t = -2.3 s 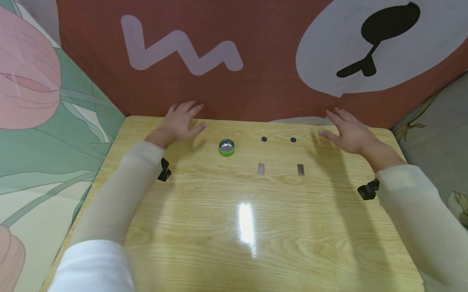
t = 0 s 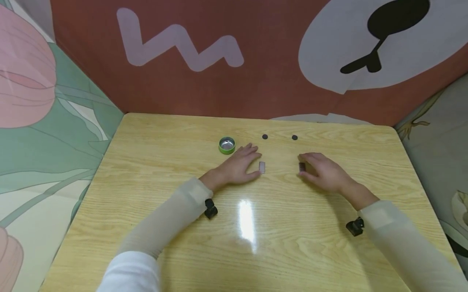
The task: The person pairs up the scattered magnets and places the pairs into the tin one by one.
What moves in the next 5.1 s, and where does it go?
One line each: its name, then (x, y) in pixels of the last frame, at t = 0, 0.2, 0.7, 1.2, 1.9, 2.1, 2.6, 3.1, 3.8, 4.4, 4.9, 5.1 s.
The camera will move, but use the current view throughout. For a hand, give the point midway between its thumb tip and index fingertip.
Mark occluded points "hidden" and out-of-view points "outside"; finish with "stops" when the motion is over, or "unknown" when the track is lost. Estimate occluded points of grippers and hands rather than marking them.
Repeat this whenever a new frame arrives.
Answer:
rectangular silver magnet: (262, 167) (262, 167) (262, 168) (262, 167) (263, 167) (264, 167) (267, 167) (269, 166) (272, 165) (275, 164) stops
rectangular silver magnet: (302, 167) (302, 167) (302, 168) (302, 168) (301, 168) (301, 167) (297, 167) (293, 166) (289, 165) (286, 165) stops
left hand: (263, 163) (265, 165) (265, 167) (265, 168) (265, 168) (267, 168) (270, 167) (271, 167) (275, 165) stops
right hand: (301, 166) (301, 167) (302, 168) (302, 169) (303, 169) (302, 169) (298, 168) (294, 168) (290, 166) (288, 165) stops

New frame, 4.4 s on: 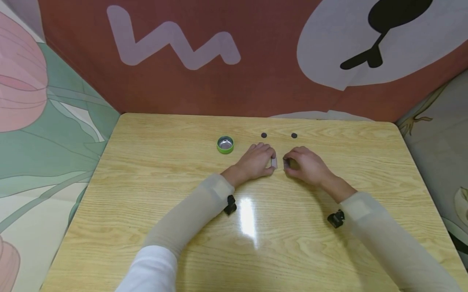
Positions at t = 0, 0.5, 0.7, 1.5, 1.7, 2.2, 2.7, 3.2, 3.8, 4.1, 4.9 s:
left hand: (276, 163) (277, 163) (277, 163) (278, 163) (278, 163) (278, 163) (278, 162) (278, 160) (255, 139) (244, 136) unknown

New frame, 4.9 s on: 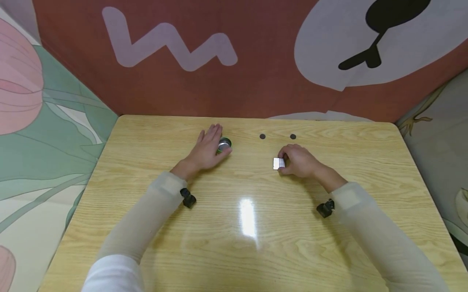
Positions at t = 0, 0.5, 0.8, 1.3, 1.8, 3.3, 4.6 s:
rectangular silver magnet: (276, 164) (276, 163) (276, 163) (276, 163) (274, 163) (256, 145) (232, 138)
rectangular silver magnet: (282, 163) (282, 163) (283, 162) (281, 162) (279, 162) (261, 145) (238, 138)
right hand: (282, 165) (281, 165) (282, 164) (282, 161) (281, 160) (262, 141) (236, 133)

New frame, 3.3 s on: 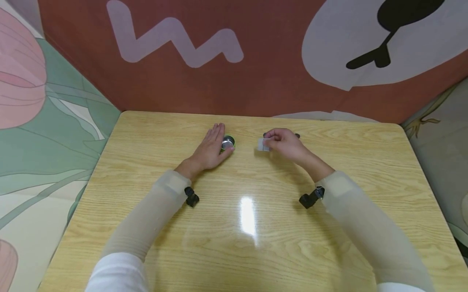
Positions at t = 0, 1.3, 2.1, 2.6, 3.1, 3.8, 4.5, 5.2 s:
rectangular silver magnet: (260, 144) (236, 137) (229, 138) (227, 141) stops
rectangular silver magnet: (265, 144) (241, 137) (235, 138) (232, 141) stops
right hand: (266, 141) (240, 132) (233, 133) (231, 136) (228, 138) (229, 138) (231, 140) (232, 142)

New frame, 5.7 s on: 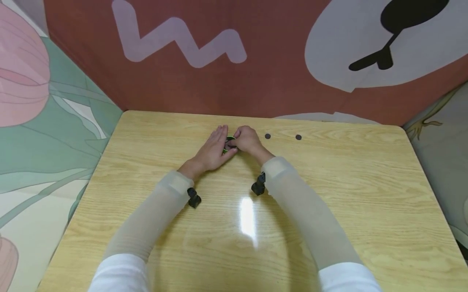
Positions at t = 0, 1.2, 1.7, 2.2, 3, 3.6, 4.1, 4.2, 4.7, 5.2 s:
left hand: (233, 137) (233, 137) (233, 138) (235, 133) (258, 124) (271, 127) (272, 132) (272, 132) (270, 135) (270, 137)
right hand: (233, 141) (236, 131) (237, 130) (247, 129) (273, 130) (286, 130) (293, 131) (295, 131) (300, 135) (301, 137)

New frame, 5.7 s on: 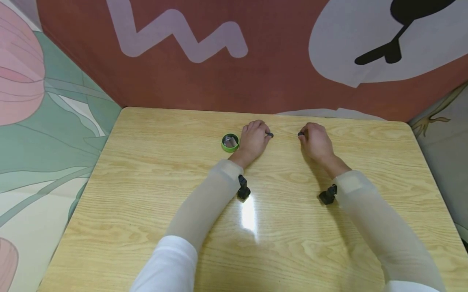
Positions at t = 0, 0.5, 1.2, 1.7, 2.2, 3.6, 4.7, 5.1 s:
round black magnet: (301, 134) (301, 134) (297, 133) (289, 134) (282, 134) (274, 134) stops
right hand: (304, 134) (304, 134) (302, 132) (292, 133) (284, 133) (276, 133) stops

